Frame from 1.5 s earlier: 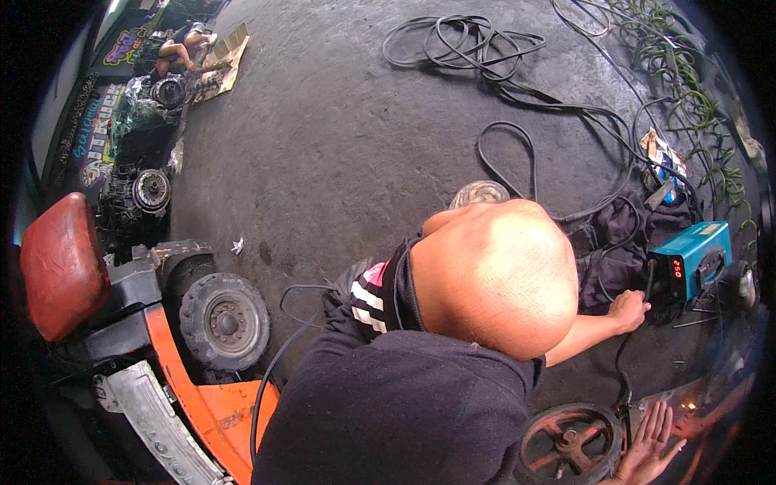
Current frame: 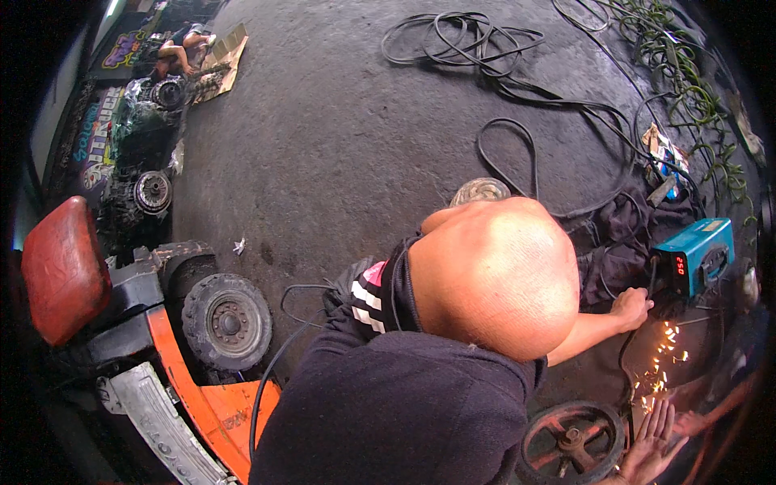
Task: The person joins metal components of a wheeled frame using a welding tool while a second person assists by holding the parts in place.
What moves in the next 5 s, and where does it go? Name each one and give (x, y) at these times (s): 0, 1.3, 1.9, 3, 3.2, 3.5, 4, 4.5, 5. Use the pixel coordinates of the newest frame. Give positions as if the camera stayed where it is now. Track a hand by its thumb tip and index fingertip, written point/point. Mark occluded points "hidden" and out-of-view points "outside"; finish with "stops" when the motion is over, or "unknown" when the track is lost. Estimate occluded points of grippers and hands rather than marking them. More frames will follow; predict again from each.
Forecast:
black welding ground cable: (629, 337) (626, 321) (626, 312) (626, 313) (624, 313) (626, 327) stops
left hand: (649, 302)/(641, 303) (642, 291)/(629, 295) (642, 282)/(629, 291) (644, 284)/(631, 294) (640, 286)/(628, 295) (643, 296)/(632, 297) stops
right hand: (689, 436)/(689, 405) (679, 440)/(667, 405) (683, 417)/(664, 386) (678, 411)/(652, 378) (680, 422)/(660, 386) (679, 455)/(671, 419) (681, 451)/(671, 416) stops

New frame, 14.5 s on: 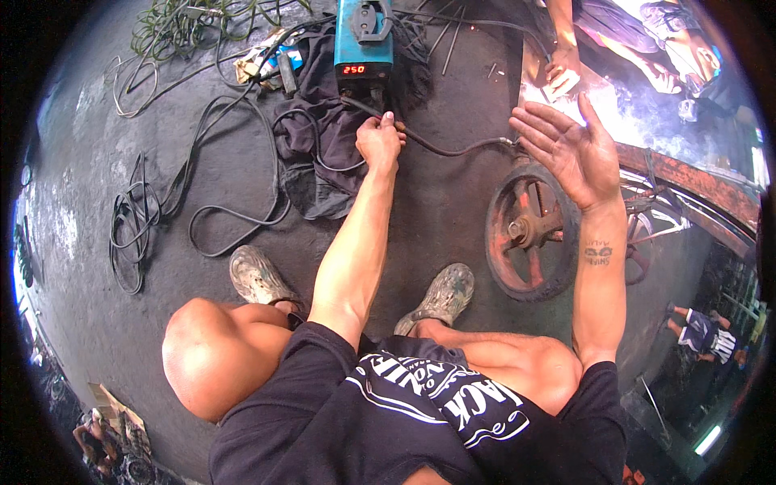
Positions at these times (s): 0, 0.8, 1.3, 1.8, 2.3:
right hand: (586, 95)/(528, 106) (588, 95)/(528, 103) (553, 102)/(498, 121) (507, 123)/(465, 147) (656, 236)/(622, 145)

